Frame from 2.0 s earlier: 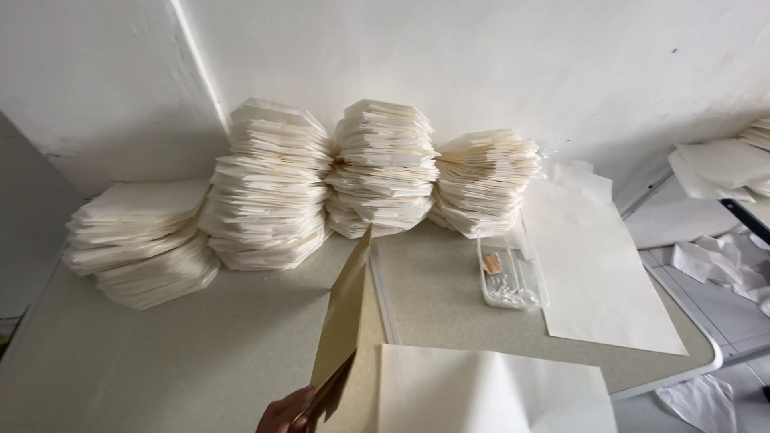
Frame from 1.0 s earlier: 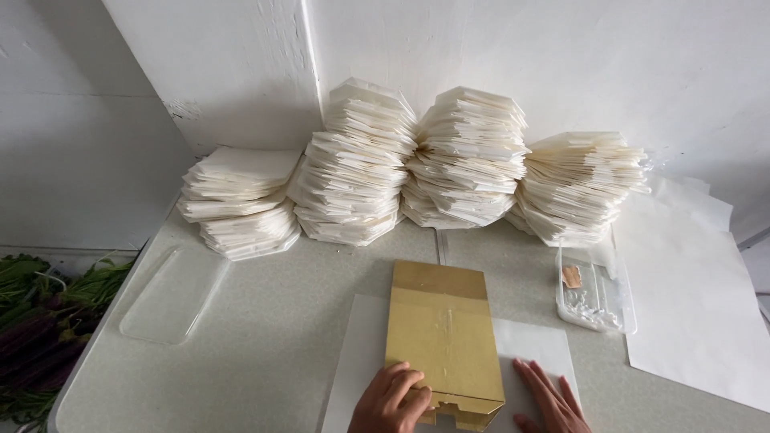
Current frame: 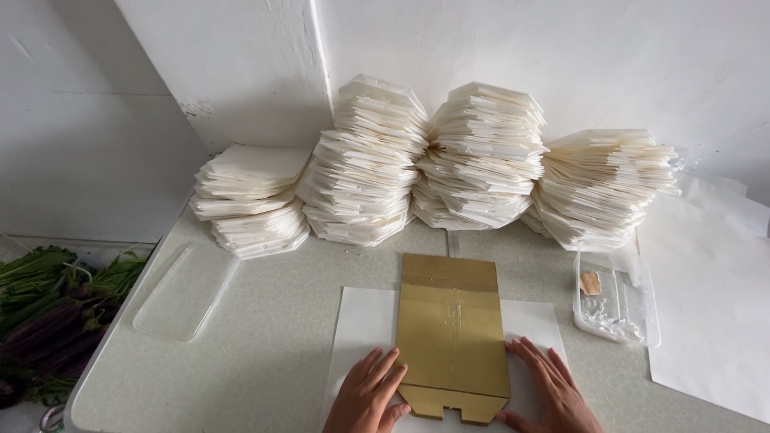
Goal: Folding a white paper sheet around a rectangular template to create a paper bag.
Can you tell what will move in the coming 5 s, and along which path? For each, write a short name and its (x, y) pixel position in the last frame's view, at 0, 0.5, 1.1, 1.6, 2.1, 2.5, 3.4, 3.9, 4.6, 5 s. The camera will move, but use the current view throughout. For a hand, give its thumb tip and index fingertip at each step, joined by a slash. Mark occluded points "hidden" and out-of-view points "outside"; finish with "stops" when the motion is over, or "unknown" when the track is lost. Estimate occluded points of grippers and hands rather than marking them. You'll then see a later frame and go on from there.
left hand: (407, 405)/(403, 366) (417, 400)/(401, 355) (416, 411)/(410, 361) (421, 410)/(404, 355) (427, 420)/(401, 354) stops
right hand: (495, 417)/(512, 344) (487, 423)/(508, 337) (502, 411)/(518, 345) (502, 395)/(515, 350) (497, 398)/(512, 354) (496, 401)/(510, 355) (500, 408)/(512, 356) (498, 411)/(511, 357) stops

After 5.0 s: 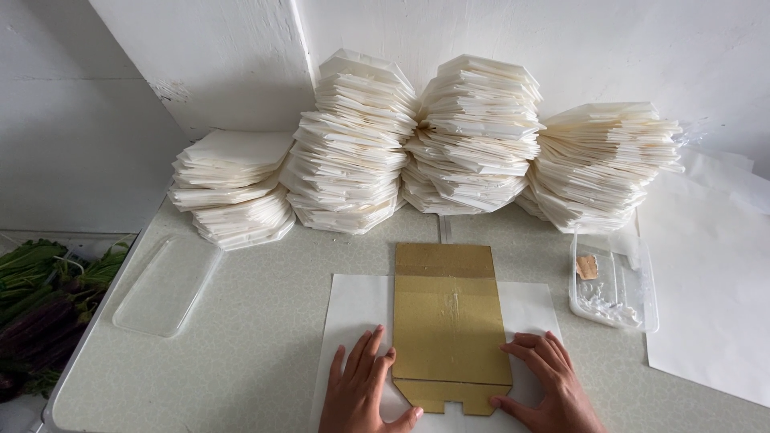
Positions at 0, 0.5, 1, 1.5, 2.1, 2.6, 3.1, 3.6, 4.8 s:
left hand: (419, 414)/(394, 362) (418, 415)/(393, 364) (417, 414)/(393, 363) (418, 416)/(393, 363) (418, 413)/(393, 362) (418, 413)/(394, 361) (418, 414)/(394, 361) (385, 383)/(356, 344) (341, 343)/(349, 324)
right hand: (489, 402)/(502, 348) (489, 402)/(501, 348) (490, 402)/(502, 348) (490, 403)/(502, 348) (490, 401)/(502, 348) (490, 401)/(501, 348) (491, 400)/(501, 348) (489, 402)/(499, 345) (487, 403)/(488, 355)

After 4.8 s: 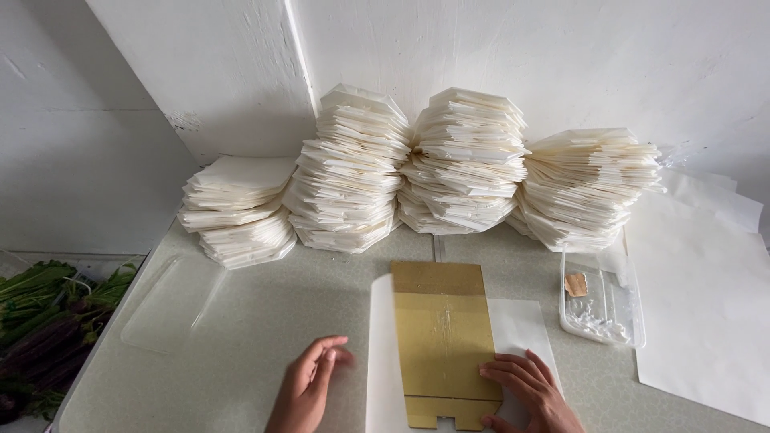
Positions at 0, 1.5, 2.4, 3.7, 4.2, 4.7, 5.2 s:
left hand: (338, 357)/(346, 340) (403, 347)/(407, 299) (420, 363)/(425, 310) (414, 369)/(425, 312) outside/(433, 406) (389, 413)/(420, 384) (402, 345)/(420, 304)
right hand: (481, 419)/(481, 371) (485, 414)/(486, 368) (498, 413)/(487, 371) (441, 333)/(436, 291) (444, 331)/(435, 291) (443, 332)/(434, 291) (445, 325)/(433, 287)

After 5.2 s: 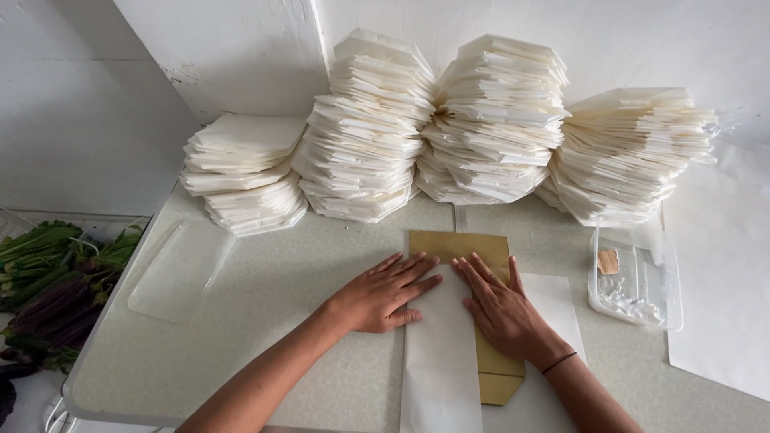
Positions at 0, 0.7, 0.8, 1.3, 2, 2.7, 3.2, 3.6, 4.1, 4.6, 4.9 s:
white paper sheet: (466, 351) (465, 343) (465, 343) (466, 331) (466, 327) (467, 327) (469, 328) (463, 325) stops
left hand: (422, 320)/(442, 278) outside (430, 406)/(463, 382) (448, 303)/(454, 277) (448, 301)/(449, 288) (447, 299)/(448, 290) (449, 299)/(451, 287) (451, 299)/(453, 286) (453, 306)/(451, 288) (452, 305)/(453, 287) (454, 303)/(458, 293)
right hand: (468, 301)/(458, 261) (469, 288)/(457, 252) (468, 286)/(457, 251) (471, 286)/(482, 234) (536, 266)/(561, 241) (550, 261)/(569, 237) (530, 281)/(525, 247) (489, 277)/(502, 240) (480, 275)/(496, 241) (477, 274)/(492, 241) (473, 272)/(490, 240)

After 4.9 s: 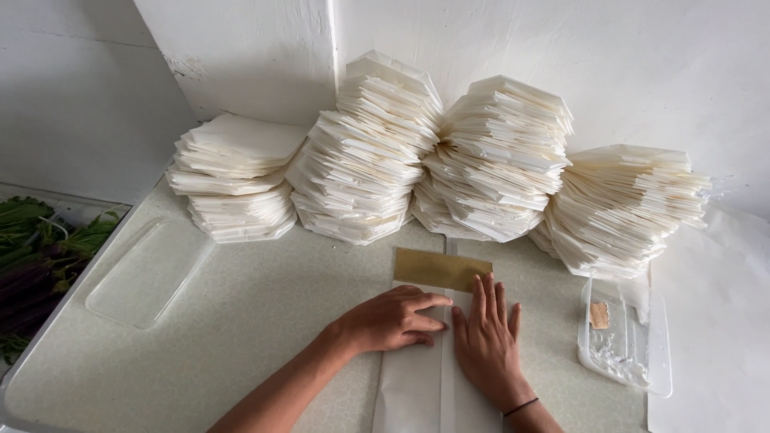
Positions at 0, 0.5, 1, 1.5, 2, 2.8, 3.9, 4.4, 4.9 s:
right hand: (457, 310)/(477, 278) (459, 337)/(467, 289) outside/(445, 424) outside/(494, 422) (461, 343)/(471, 287) (462, 327)/(475, 282) outside (452, 335)/(476, 289) (451, 287)/(468, 252)

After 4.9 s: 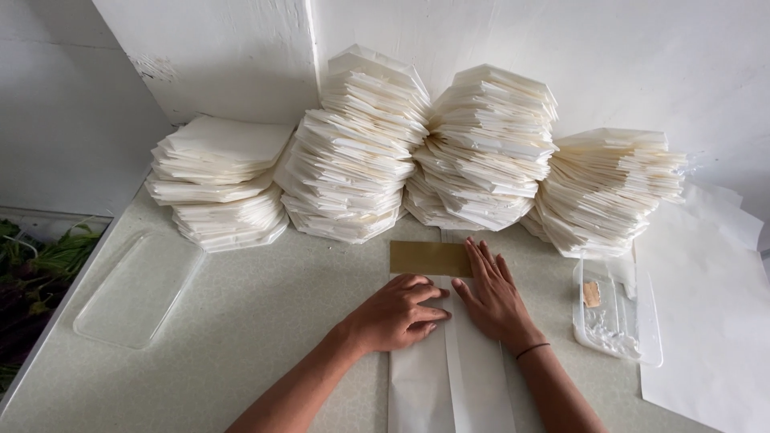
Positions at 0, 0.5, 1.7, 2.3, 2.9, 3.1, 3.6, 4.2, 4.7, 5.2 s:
white paper sheet: (449, 360) (449, 350) (449, 343) (442, 336) (442, 343) (442, 343) (442, 343) (441, 346) (443, 344) (442, 339)
left hand: (434, 327)/(444, 318) (435, 324)/(450, 314) (436, 319)/(451, 312) (429, 315)/(443, 307) (428, 317)/(442, 306) (428, 318)/(443, 305) (428, 315)/(445, 306) (428, 315)/(445, 307) (429, 315)/(444, 306) (434, 321)/(440, 280)
right hand: (451, 279)/(464, 243) (454, 280)/(465, 241) (459, 278)/(464, 242) (447, 309)/(456, 261) (449, 289)/(464, 244) (443, 318)/(460, 266) unknown

